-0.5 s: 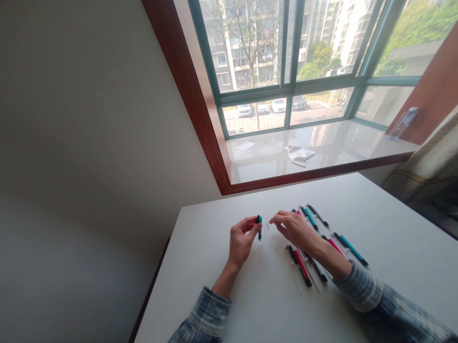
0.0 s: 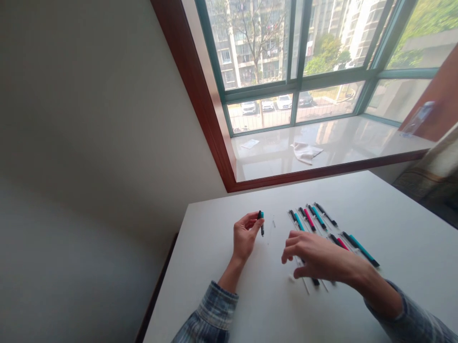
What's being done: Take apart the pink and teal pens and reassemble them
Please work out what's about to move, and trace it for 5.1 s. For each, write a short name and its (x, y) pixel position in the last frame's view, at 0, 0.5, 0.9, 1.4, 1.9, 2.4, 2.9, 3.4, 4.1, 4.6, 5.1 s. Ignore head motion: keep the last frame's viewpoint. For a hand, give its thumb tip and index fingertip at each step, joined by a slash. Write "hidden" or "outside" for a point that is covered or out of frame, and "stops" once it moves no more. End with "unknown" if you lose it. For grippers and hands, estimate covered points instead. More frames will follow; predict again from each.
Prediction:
teal pen barrel: (262, 223) (261, 224) (259, 224) (234, 216) (237, 217) (257, 228) (262, 231) (254, 222) (250, 221) (249, 220) (258, 221)
black pen grip section: (259, 215) (259, 217) (256, 216) (226, 208) (230, 209) (256, 218) (263, 223) (251, 215) (246, 215) (245, 214) (256, 221)
thin pen refill: (268, 235) (268, 235) (268, 235) (268, 235) (268, 235) (268, 235) (268, 235) (266, 233) (264, 231) (261, 238) (281, 206)
small white pen part: hidden hidden hidden (246, 234) (246, 229) (274, 207) (268, 217) hidden hidden hidden hidden
left hand: (264, 219)/(262, 213) (264, 221)/(263, 216) (261, 220)/(259, 214) (232, 211)/(230, 207) (236, 212)/(234, 208) (262, 223)/(260, 217) (270, 228)/(268, 222) (258, 219)/(255, 213) (253, 218)/(250, 213) (252, 217)/(249, 213) (264, 223)/(261, 219)
right hand: (293, 278)/(284, 266) (287, 278)/(285, 285) (285, 242)/(283, 248) (256, 237)/(251, 230) (253, 229)/(251, 233) (277, 209)/(274, 208) (271, 220)/(269, 215) (268, 236)/(264, 238) (271, 246)/(266, 248) (279, 239)/(268, 238) (280, 210)/(278, 211)

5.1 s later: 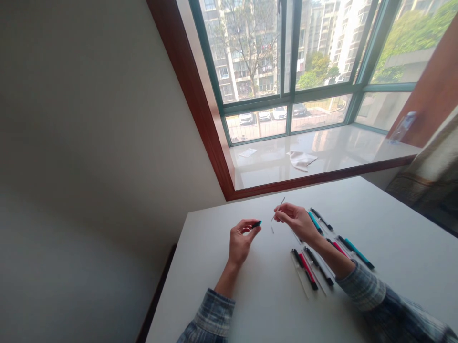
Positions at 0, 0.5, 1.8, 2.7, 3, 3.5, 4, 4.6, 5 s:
teal pen barrel: (256, 225) (263, 228) (260, 233) (264, 239) (264, 239) (265, 238) (267, 240) (262, 237) (259, 229)
black pen grip section: (255, 225) (263, 228) (258, 223) (266, 232) (265, 232) (267, 231) (268, 231) (284, 203) (283, 207)
thin pen refill: (278, 210) (274, 213) (262, 216) (273, 224) (272, 225) (272, 225) (268, 222) stops
small pen spring: (273, 231) (273, 231) hidden (277, 213) (275, 218) hidden hidden hidden hidden
left hand: (262, 226)/(259, 222) (269, 231)/(267, 227) (264, 228)/(263, 223) (272, 236)/(270, 233) (273, 237)/(270, 232) (273, 236)/(272, 232) (274, 237)/(274, 233) (266, 231)/(263, 227) (262, 228)/(262, 227)
right hand: (276, 213)/(275, 214) (272, 219)/(270, 220) (278, 220)/(273, 221) (278, 214)/(277, 209) (276, 218)/(275, 213) (272, 225)/(270, 218) (269, 233)/(269, 230) (287, 204)/(284, 202) (283, 208)/(282, 205)

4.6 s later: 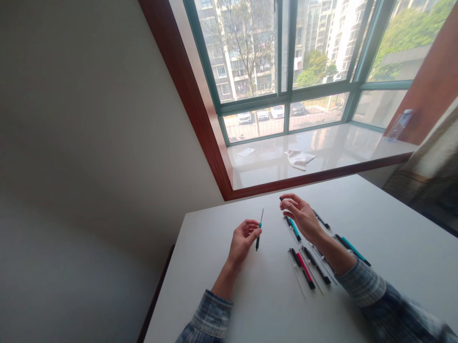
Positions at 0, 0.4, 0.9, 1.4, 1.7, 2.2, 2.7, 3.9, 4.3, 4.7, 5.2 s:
black pen grip section: (281, 200) (280, 204) (276, 209) (273, 214) (269, 218) (267, 220) stops
right hand: (283, 202)/(281, 200) (280, 206)/(279, 203) (278, 207)/(274, 205) (275, 211)/(271, 209) (272, 218)/(268, 212) (270, 220)/(268, 219) (271, 218)/(271, 220) (269, 222)/(270, 224) (269, 225)/(270, 224) (270, 225)/(271, 225) (271, 224)/(269, 221)

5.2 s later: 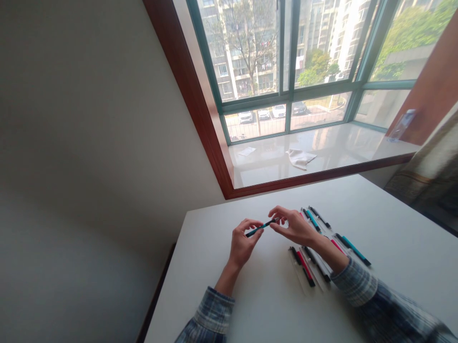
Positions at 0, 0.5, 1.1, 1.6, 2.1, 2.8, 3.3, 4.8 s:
teal pen barrel: (257, 230) (256, 229) (258, 226) (260, 223) stops
black pen grip section: (270, 222) (268, 222) (268, 225) (267, 223) (266, 227) (266, 234) (265, 237) (265, 237)
left hand: (262, 229)/(264, 226) (262, 228)/(263, 224) (261, 227)/(265, 224) (256, 224)/(262, 222) (252, 224)/(255, 215) (254, 226)/(259, 221) stops
right hand: (271, 224)/(270, 221) (272, 223)/(269, 219) (270, 222)/(278, 228) (272, 224)/(267, 223) (269, 234)/(266, 233) (271, 243)/(267, 245) (288, 221)/(277, 209) (291, 223)/(279, 212)

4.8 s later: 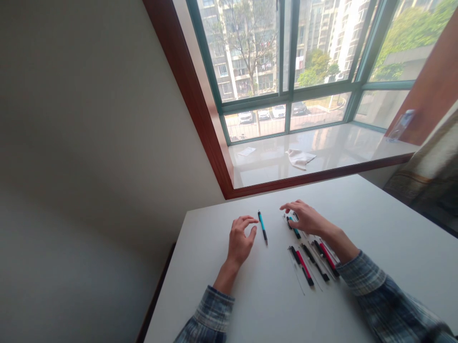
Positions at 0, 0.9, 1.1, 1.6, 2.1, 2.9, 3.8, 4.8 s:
black pen end section: (288, 218) (282, 213) (268, 223) (264, 224) stops
left hand: (255, 226)/(260, 223) (258, 224)/(262, 222) (264, 223)/(264, 223) (268, 227)/(265, 224) (264, 228)/(266, 226) stops
right hand: (292, 221)/(280, 210) (285, 221)/(275, 208) (271, 230)/(260, 215) (269, 233)/(256, 219) (286, 211)/(282, 209) (271, 219)/(269, 218) (272, 222)/(269, 221) (271, 224)/(270, 225)

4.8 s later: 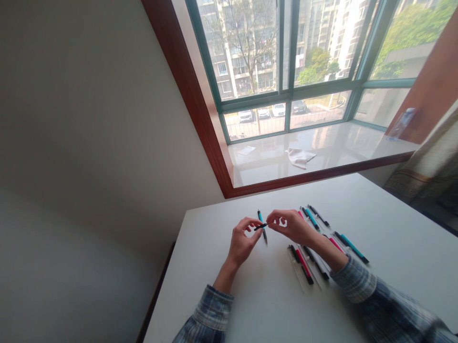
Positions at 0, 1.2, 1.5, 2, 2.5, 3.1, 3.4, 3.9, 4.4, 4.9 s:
thin pen refill: hidden hidden hidden hidden (284, 225) (288, 231) (284, 235) stops
right hand: (270, 225)/(268, 225) (268, 234)/(270, 238) (266, 237)/(268, 241) (274, 230)/(274, 232) (296, 239)/(294, 240) (290, 228)/(288, 230) (289, 232)/(287, 233) (274, 221)/(274, 222) (265, 228)/(264, 228) (274, 218)/(277, 219)

